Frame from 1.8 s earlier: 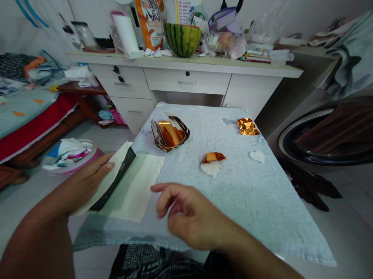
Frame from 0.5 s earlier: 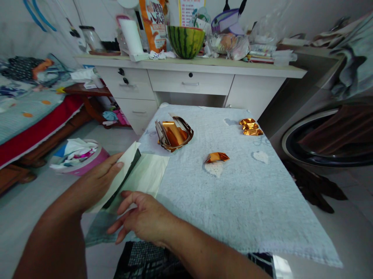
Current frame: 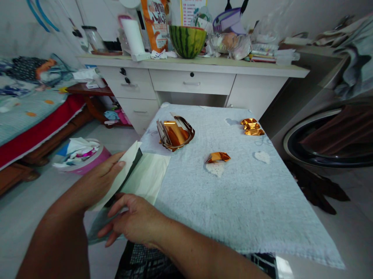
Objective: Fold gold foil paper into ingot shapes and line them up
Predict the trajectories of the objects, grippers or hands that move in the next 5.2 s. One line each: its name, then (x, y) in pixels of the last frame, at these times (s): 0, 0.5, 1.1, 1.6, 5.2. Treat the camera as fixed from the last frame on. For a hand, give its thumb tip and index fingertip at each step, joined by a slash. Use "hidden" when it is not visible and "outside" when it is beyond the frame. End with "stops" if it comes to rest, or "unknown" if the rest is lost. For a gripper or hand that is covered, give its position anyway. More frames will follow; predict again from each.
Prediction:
pale green folded sheet: (133, 178) (133, 178) (134, 182) (147, 182) (134, 175)
left hand: (124, 161)/(121, 152) (126, 161)/(126, 152) (132, 165)/(132, 154) (140, 173)/(139, 159) (129, 164)/(127, 157)
right hand: (96, 232)/(111, 214) (109, 232)/(120, 211) (189, 183)/(181, 174) (236, 152)/(232, 145) (98, 233)/(111, 212)

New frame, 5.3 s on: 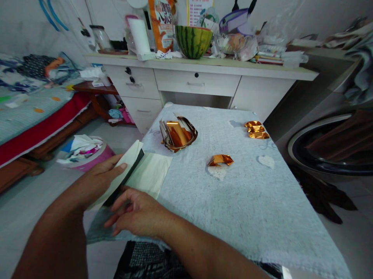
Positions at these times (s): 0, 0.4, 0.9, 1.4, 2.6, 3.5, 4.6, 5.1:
pale green folded sheet: (135, 174) (135, 174) (135, 173) (135, 175) (151, 177) (139, 184) stops
left hand: (130, 163)/(128, 157) (131, 164)/(128, 156) (131, 163)/(124, 154) (129, 165)/(127, 156) (148, 176)/(148, 165) (198, 184)/(200, 167) (211, 164)/(214, 159) (214, 170)/(216, 166)
right hand: (96, 233)/(111, 211) (99, 228)/(112, 208) (100, 228)/(113, 207) (106, 232)/(113, 211) (238, 157)/(234, 152) (232, 166)/(228, 158) (226, 163)/(224, 163) (227, 167)/(223, 165)

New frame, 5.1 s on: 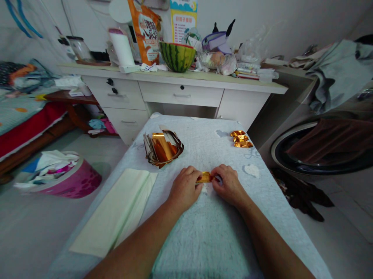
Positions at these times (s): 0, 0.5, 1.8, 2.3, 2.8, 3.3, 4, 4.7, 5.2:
gold foil paper ingot: (205, 177) (204, 176) (201, 170) (204, 169) (202, 169) (201, 170) (200, 172) stops
left hand: (201, 184)/(203, 180) (200, 180)/(203, 177) (192, 171)/(200, 166) (195, 170)/(201, 164) (191, 173)/(198, 162) (190, 175)/(198, 163) (192, 171)/(197, 164) stops
right hand: (214, 180)/(211, 178) (211, 179)/(209, 177) (211, 176)/(208, 171) (214, 174)/(209, 169) (211, 174)/(206, 166) (210, 173)/(205, 167) (210, 174)/(207, 173) (209, 174)/(206, 174) (208, 175)/(205, 176)

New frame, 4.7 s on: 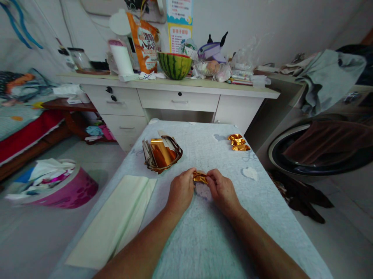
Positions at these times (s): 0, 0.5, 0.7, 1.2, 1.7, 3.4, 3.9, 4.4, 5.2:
right hand: (208, 178)/(205, 179) (207, 179)/(205, 180) (207, 179)/(205, 176) (208, 177)/(205, 175) (208, 178)/(204, 175) (214, 178)/(211, 177) (217, 177)/(215, 177) (216, 182)/(211, 177) (215, 181)/(212, 177)

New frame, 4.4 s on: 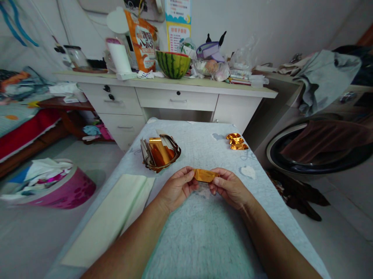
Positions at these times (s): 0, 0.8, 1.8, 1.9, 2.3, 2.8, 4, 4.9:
gold foil paper ingot: (204, 176) (205, 176) (203, 174) (203, 175) (204, 175) (208, 174) (242, 152) (250, 152)
right hand: (214, 180)/(209, 175) (213, 179)/(210, 175) (216, 174)/(215, 177) (215, 174)/(215, 178) (215, 174)/(214, 177) (219, 166)/(215, 169) (254, 154)/(251, 152) (231, 156)/(229, 150)

